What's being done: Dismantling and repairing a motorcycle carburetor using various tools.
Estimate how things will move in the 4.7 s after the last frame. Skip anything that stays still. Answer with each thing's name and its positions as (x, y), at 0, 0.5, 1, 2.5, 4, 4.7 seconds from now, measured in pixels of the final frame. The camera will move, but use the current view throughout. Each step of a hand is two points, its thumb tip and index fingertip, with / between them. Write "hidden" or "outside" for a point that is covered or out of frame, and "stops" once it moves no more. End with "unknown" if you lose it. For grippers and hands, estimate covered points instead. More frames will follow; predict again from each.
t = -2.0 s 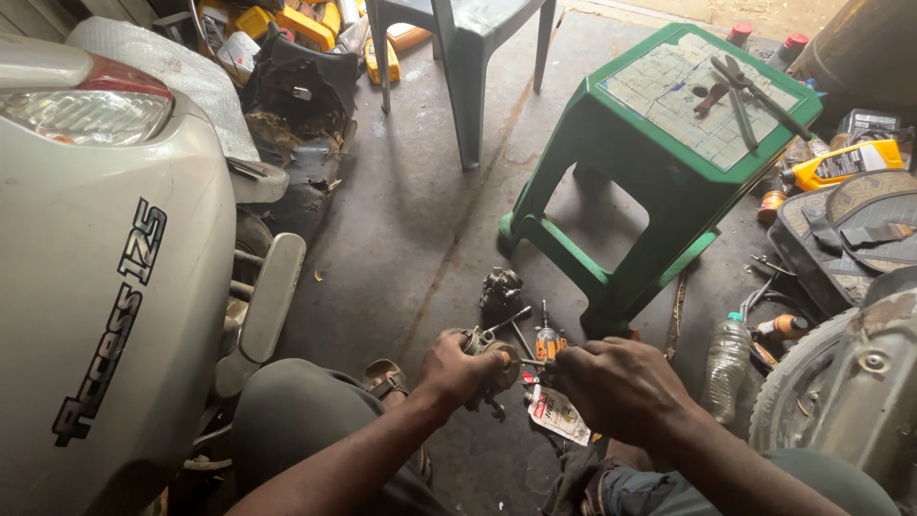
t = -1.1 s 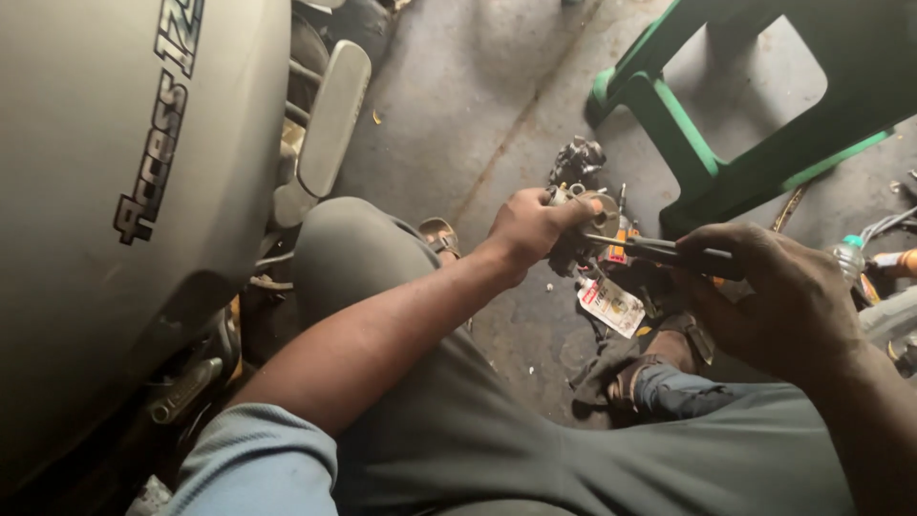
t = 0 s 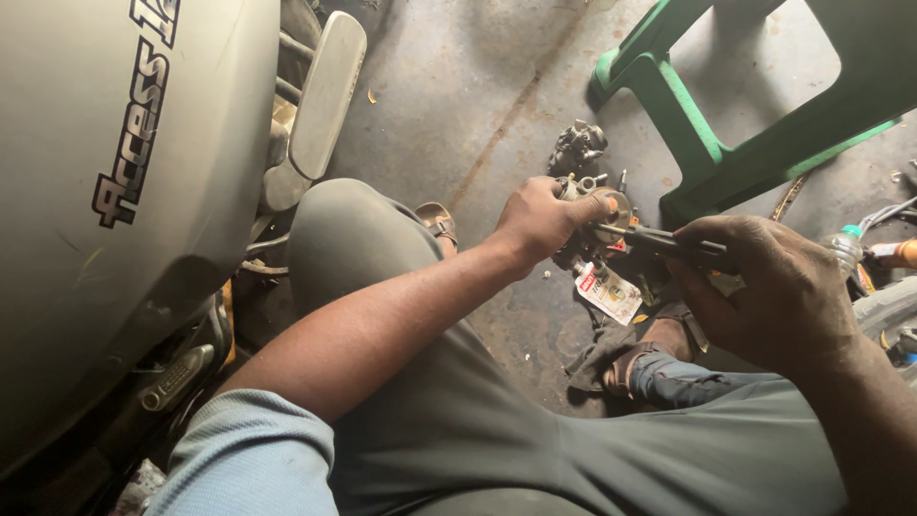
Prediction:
metal carburetor: (593, 215) (593, 215) (593, 216) (573, 238) stops
black-handled screwdriver: (671, 244) (668, 244) (670, 244) (643, 245) (637, 253) (629, 253)
left hand: (609, 204)/(597, 213) (608, 204)/(596, 212) (609, 206)/(592, 215) (591, 216)/(585, 231) (590, 219)/(582, 238) (591, 220)/(583, 241)
right hand: (674, 264)/(692, 231) (673, 266)/(687, 234) (674, 264)/(688, 233) (633, 269)/(668, 220) (628, 265)/(658, 223) (624, 267)/(651, 225)

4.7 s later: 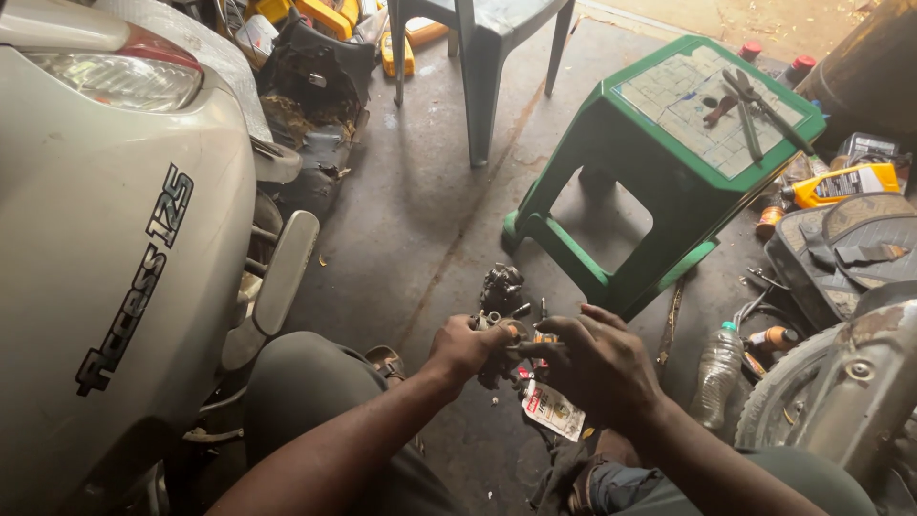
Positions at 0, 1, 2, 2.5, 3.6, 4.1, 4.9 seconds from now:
metal carburetor: (499, 345) (502, 345) (498, 340) (493, 338) (491, 327) stops
black-handled screwdriver: (539, 348) (542, 349) (534, 348) (530, 356) (520, 362) (520, 368) (527, 368)
left hand: (511, 325)/(510, 343) (516, 327)/(512, 344) (512, 324)/(507, 343) (506, 331)/(497, 343) (508, 334)/(473, 320) stops
right hand: (538, 361)/(548, 324) (539, 359)/(548, 328) (548, 367)/(551, 340) (533, 372)/(554, 363) (537, 380)/(526, 361) (528, 376)/(527, 362) (535, 371)/(530, 353)

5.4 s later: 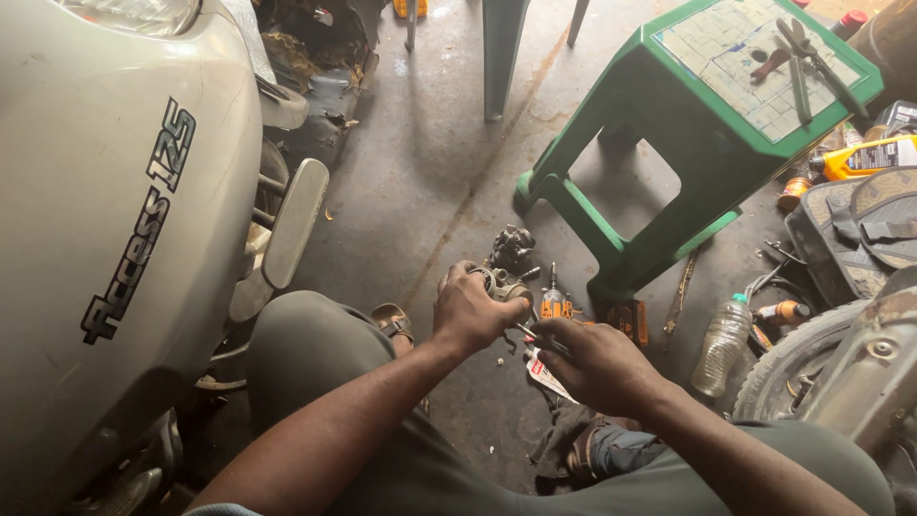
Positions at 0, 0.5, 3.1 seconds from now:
black-handled screwdriver: (545, 341) (536, 367) (506, 375)
left hand: (523, 304)/(492, 291) (524, 298)/(490, 283) (528, 280)/(496, 274)
right hand: (542, 356)/(535, 331) (541, 382)/(550, 368) (682, 384)/(682, 337)

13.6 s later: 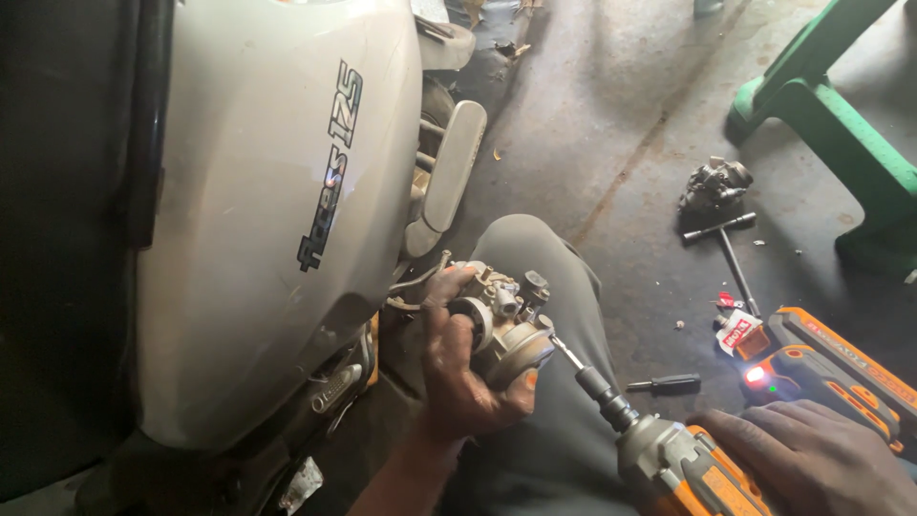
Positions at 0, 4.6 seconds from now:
metal carburetor: (503, 325) (517, 301)
left hand: (527, 360)/(492, 322) (572, 354)/(492, 295)

